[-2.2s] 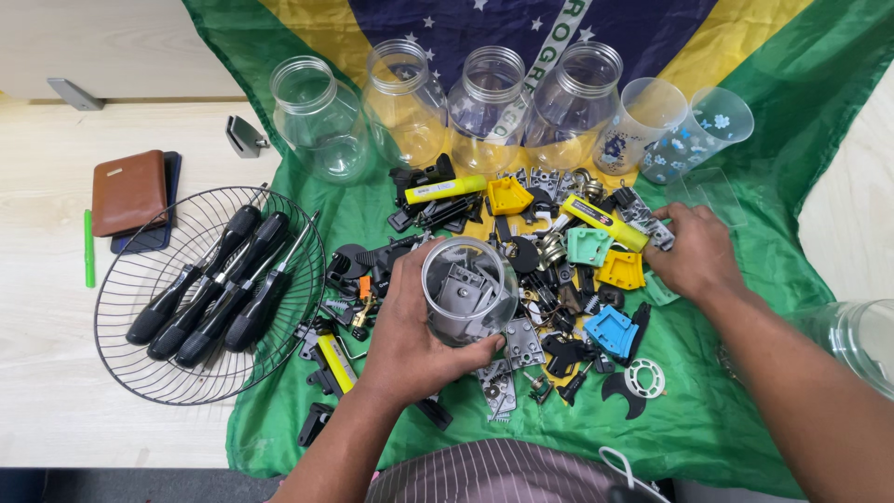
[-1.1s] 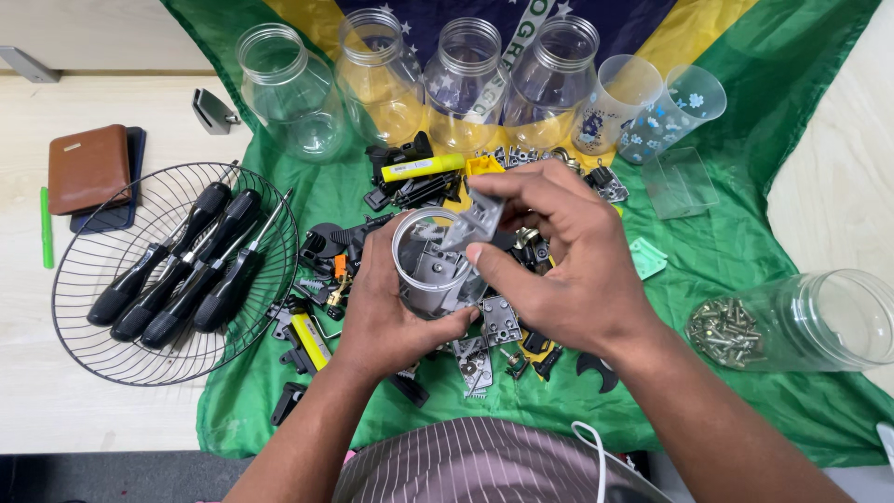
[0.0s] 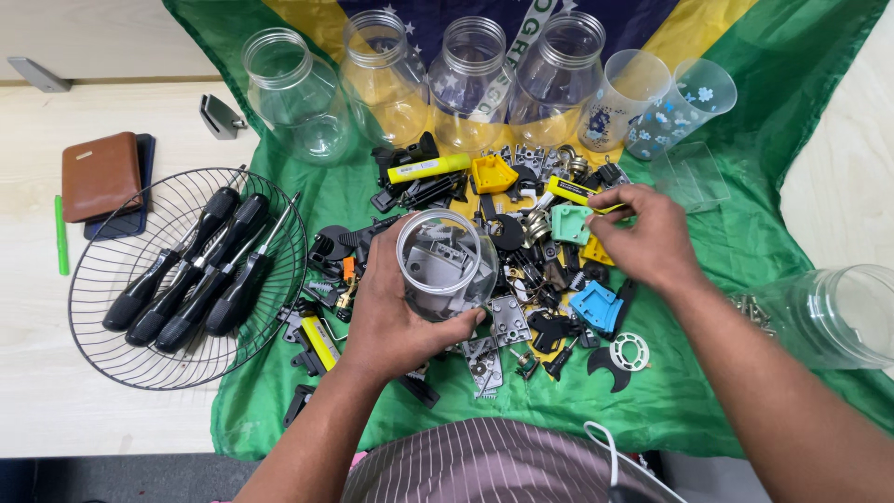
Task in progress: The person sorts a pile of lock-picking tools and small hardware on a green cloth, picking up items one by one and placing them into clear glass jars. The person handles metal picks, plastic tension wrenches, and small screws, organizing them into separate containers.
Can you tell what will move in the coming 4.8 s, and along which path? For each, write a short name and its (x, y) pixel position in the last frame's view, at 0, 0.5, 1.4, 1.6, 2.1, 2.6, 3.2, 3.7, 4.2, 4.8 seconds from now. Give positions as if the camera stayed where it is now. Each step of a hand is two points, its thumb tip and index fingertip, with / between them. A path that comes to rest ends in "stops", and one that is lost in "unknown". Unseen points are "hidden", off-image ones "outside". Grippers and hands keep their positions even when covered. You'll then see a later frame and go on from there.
clear plastic jar of gray brackets: (446, 265) (448, 266) (446, 267) (442, 266) (435, 270) (431, 271) (429, 272) (456, 281) stops
gray plastic bracket: (619, 184) (622, 183) (557, 177) (503, 204) (455, 255) (432, 251) hidden hidden hidden hidden
left hand: (472, 318)/(421, 218) (472, 317)/(423, 217) (477, 317)/(412, 221) (468, 320)/(413, 220) (452, 326)/(407, 221) (445, 330)/(399, 224) (447, 329)/(400, 224) (440, 175)/(431, 167) (506, 165)/(525, 149) (528, 149)/(535, 143)
right hand: (592, 221)/(594, 206) (610, 195)/(623, 193) (582, 196)/(592, 162) (525, 238)/(536, 179) (448, 266)/(445, 230) (411, 261)/(432, 227) (420, 259)/(432, 245) (547, 231)/(548, 227) (595, 232)/(596, 226) (602, 251)/(602, 245)

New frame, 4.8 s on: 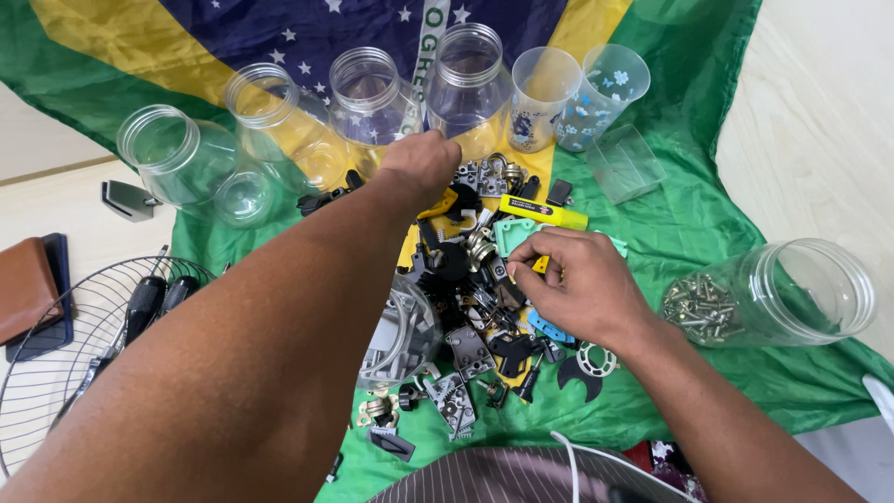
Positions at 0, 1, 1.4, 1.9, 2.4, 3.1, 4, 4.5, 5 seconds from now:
clear plastic jar of gray brackets: (398, 330) (398, 330) (398, 330) (398, 330) (398, 330) (353, 328) (348, 339) (341, 362) (341, 362)
gray plastic bracket: (465, 175) hidden hidden (388, 206) (367, 236) (385, 305) hidden hidden hidden
gray plastic bracket: (492, 177) (492, 177) (492, 177) (492, 177) (492, 177) (492, 177) (481, 177) (485, 187) (440, 188)
left hand: (438, 169)/(445, 161) (441, 196)/(442, 173) (440, 162)/(421, 157) (373, 240)/(344, 193) (333, 306)/(289, 270) (378, 386)/(311, 295) (383, 386)/(314, 295) (378, 383)/(288, 281) (380, 290)/(312, 195)
right hand: (517, 271)/(518, 264) (504, 273)/(506, 267) (484, 241)/(487, 247) (400, 238)/(395, 209) (340, 283)/(346, 237) (313, 356)/(340, 313) (469, 197)/(467, 184) (472, 198)/(472, 188) (455, 196)/(447, 192)

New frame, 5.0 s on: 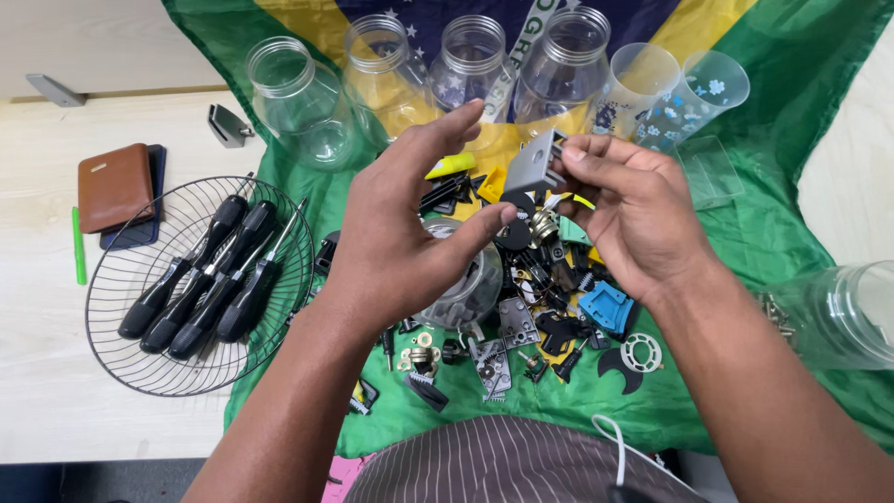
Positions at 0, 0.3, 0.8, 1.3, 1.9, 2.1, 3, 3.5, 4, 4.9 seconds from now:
clear plastic jar of gray brackets: (464, 279) (464, 279) (464, 279) (438, 276) (438, 275) (440, 273) (452, 282) stops
gray plastic bracket: (532, 163) (507, 200) (431, 256) hidden hidden hidden hidden hidden hidden hidden
gray plastic bracket: (537, 167) (537, 167) (537, 167) (537, 167) (524, 173) (520, 175) (481, 197) (455, 223) (429, 249) (429, 277)
left hand: (506, 217)/(472, 113) (519, 220)/(508, 143) (442, 281)/(417, 214) (465, 312)/(441, 210) (468, 313)/(439, 220) (470, 313)/(441, 217) (491, 227)/(455, 141) (469, 239)/(424, 245) (419, 277)/(431, 231) (457, 290)/(414, 255)
right hand: (576, 154)/(568, 151) (559, 170)/(538, 166) (572, 176)/(558, 180) (532, 204)/(529, 205) (527, 181)/(515, 151) (520, 177)/(515, 162) (502, 191)/(506, 169) (503, 208)/(497, 195) (508, 211)/(504, 199) (517, 218)/(514, 206)

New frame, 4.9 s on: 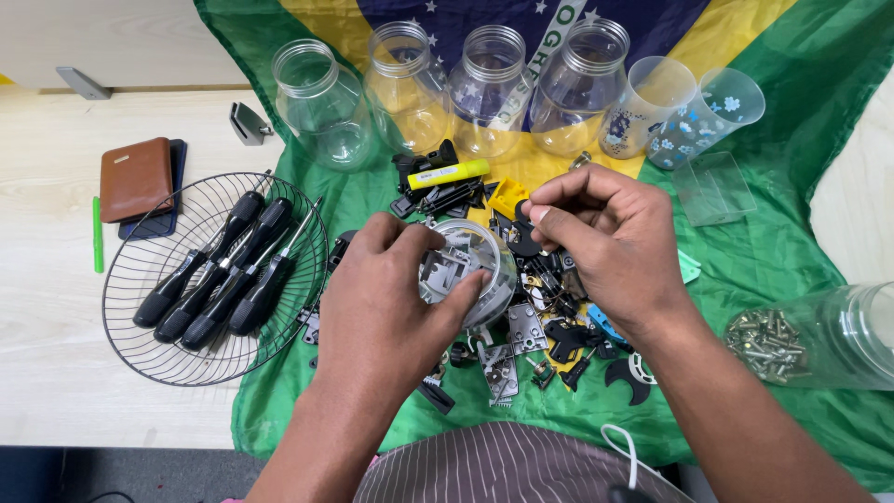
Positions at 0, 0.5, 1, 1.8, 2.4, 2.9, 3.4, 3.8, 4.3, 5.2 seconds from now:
clear plastic jar of gray brackets: (468, 272) (469, 270) (470, 267) (328, 223) (450, 242) (467, 254) (477, 254) stops
gray plastic bracket: (527, 327) (527, 327) (527, 327) (527, 327) (515, 315) (538, 267) (473, 203) (461, 248) hidden hidden
gray plastic bracket: (500, 372) (500, 372) (500, 372) (500, 372) (500, 372) (500, 372) (500, 372) (490, 350) (493, 339) (525, 337)
left hand: (476, 281)/(434, 245) (492, 316)/(433, 214) (500, 323)/(429, 224) (370, 253)/(304, 212) (472, 301)/(394, 221) (476, 321)/(401, 228) (483, 388)/(478, 368) (489, 392)/(484, 383) (487, 391)/(505, 359) (509, 363)/(513, 348)
right hand: (537, 214)/(534, 201) (542, 224)/(538, 213) (524, 302)/(530, 245) (566, 311)/(570, 267) (529, 343)/(515, 327) (553, 268)/(555, 258) (499, 193)/(504, 185) (468, 231)/(479, 221) (523, 213)/(532, 209) (584, 272)/(587, 268)

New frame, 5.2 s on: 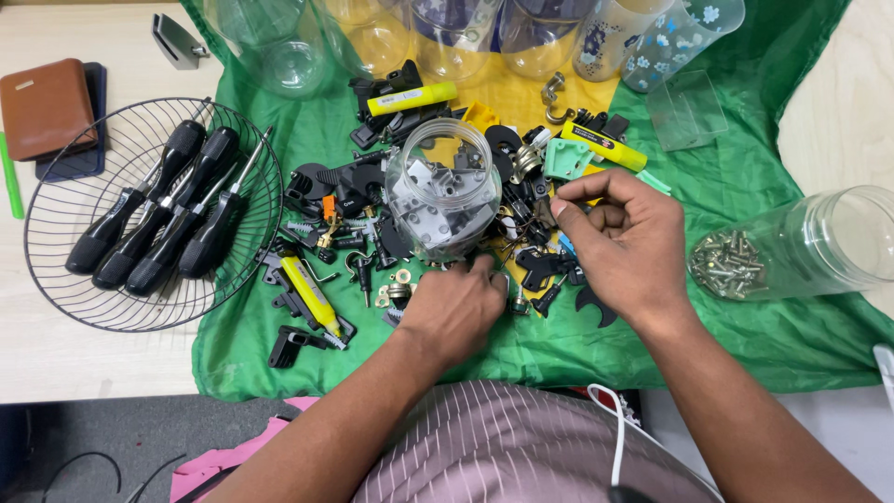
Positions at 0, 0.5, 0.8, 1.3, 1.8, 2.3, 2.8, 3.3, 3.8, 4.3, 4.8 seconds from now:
gray plastic bracket: (496, 278) (511, 269) (525, 261) (510, 224) (479, 172) (460, 166) hidden hidden hidden hidden hidden
gray plastic bracket: hidden hidden hidden hidden hidden hidden hidden hidden hidden (387, 152) (359, 113)
left hand: (481, 305)/(485, 291) (516, 303)/(515, 252) (519, 295)/(497, 277) (505, 270)/(480, 254) (359, 200)/(352, 180) (390, 178)/(397, 152) (408, 166)/(408, 154) (417, 181)/(411, 162) (409, 181)/(404, 156) (392, 170)/(367, 146) (382, 127)/(352, 91)
right hand: (557, 206)/(561, 201) (555, 210)/(559, 205) (548, 214)/(551, 206) (534, 231)/(528, 181) (454, 189)/(502, 156) (453, 163)/(491, 156) (504, 163)/(519, 169) stops

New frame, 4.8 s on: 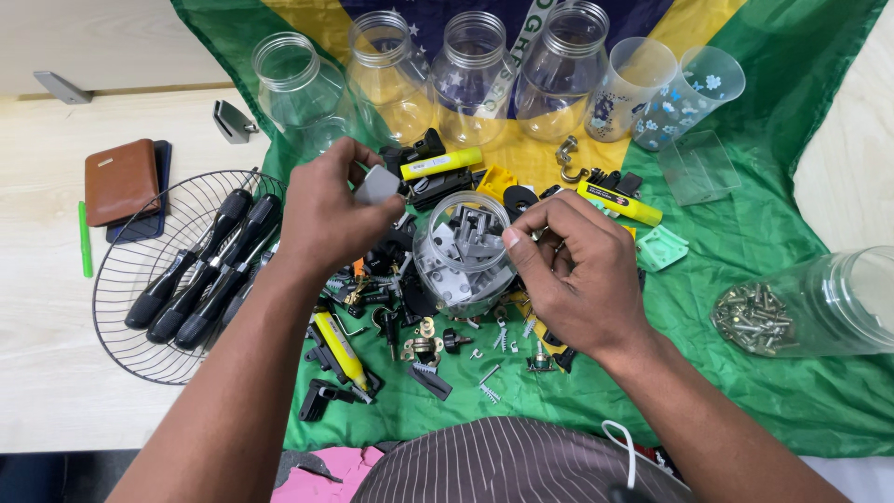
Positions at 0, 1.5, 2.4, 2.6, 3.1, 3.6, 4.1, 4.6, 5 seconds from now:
clear plastic jar of gray brackets: (465, 251) (458, 251) (458, 254) (458, 250) (471, 249) (490, 253) (659, 206) (718, 224) (712, 225)
gray plastic bracket: (377, 187) (453, 221) hidden hidden hidden hidden hidden hidden hidden
left hand: (397, 199)/(372, 169) (478, 318)/(435, 203) (472, 321)/(412, 226) (465, 316)/(418, 230) (475, 313)/(428, 237) (488, 324)/(435, 215) (425, 293)/(422, 260) (445, 291)/(449, 269) (500, 282)/(495, 226)
right hand: (508, 235)/(518, 239) (465, 238)/(479, 216) (436, 295)/(459, 203) (430, 305)/(460, 203) (443, 299)/(474, 201) (468, 293)/(502, 207) (653, 211)/(708, 165) (720, 222)/(780, 187) (703, 225)/(772, 189)

